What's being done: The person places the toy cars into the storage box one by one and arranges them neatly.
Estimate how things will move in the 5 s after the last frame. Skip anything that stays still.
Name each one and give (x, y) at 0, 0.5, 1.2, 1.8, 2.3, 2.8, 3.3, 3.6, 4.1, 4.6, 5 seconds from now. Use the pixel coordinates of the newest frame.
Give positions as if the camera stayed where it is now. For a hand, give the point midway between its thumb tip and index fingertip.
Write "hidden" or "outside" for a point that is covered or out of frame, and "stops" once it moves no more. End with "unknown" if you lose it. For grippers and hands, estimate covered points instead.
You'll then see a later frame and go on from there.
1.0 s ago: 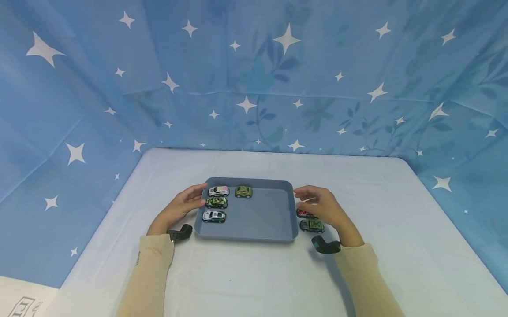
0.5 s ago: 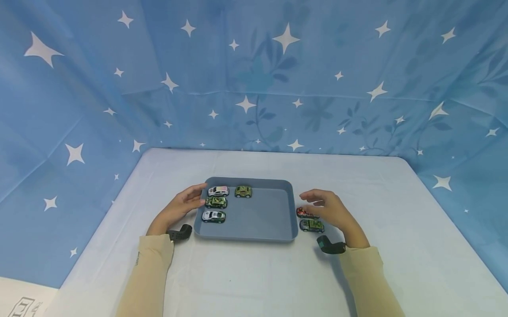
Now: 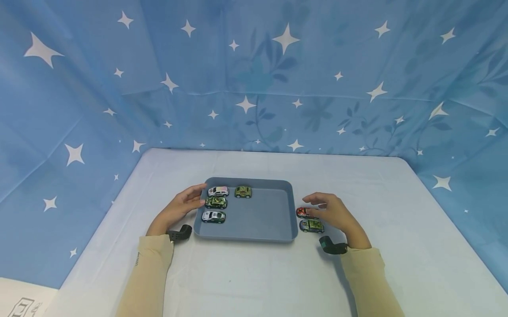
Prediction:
red toy car: (306, 212) (306, 212) (306, 212) (308, 209) (308, 205) (306, 204) (306, 205) (303, 205) (295, 203) (287, 202) (280, 203)
right hand: (309, 207) (311, 210) (312, 213) (313, 211) (313, 206) (312, 206) (312, 206) (308, 206) (301, 204) (291, 204) (285, 205)

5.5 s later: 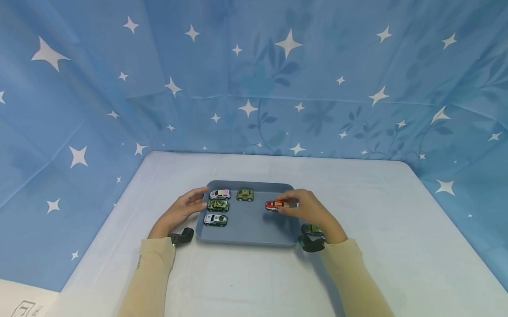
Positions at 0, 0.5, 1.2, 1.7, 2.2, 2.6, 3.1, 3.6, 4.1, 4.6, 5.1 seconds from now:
red toy car: (276, 205) (270, 206) (260, 204) (255, 203) (252, 203) (248, 204) stops
right hand: (281, 207) (274, 207) (264, 204) (259, 203) (255, 203) (251, 204) (249, 206) (249, 205) (252, 203) (257, 204) (264, 205)

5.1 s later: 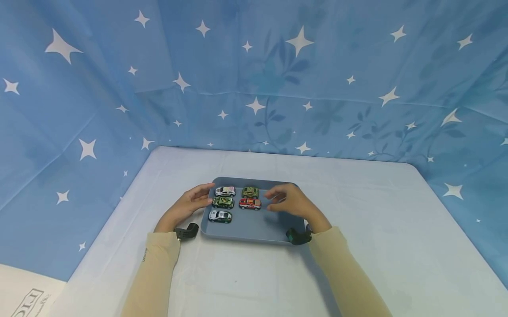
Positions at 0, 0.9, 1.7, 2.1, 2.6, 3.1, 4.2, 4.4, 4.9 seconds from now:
right hand: (270, 204) (281, 208) (296, 209) (305, 208) (315, 211) (319, 215) (323, 229) stops

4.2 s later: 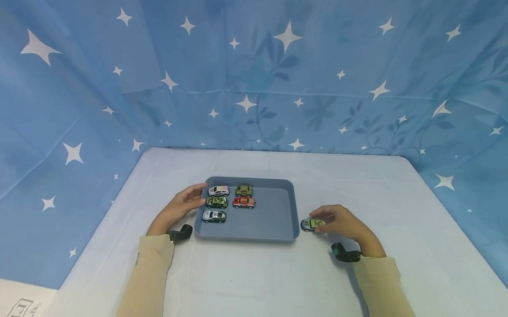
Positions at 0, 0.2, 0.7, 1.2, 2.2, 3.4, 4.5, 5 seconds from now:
green and blue toy car: (313, 225) (313, 225) (314, 224) (315, 221) (314, 214) (291, 217) (280, 215) (272, 216)
right hand: (316, 226) (317, 228) (318, 227) (320, 225) (318, 217) (295, 219) (284, 218) (276, 218)

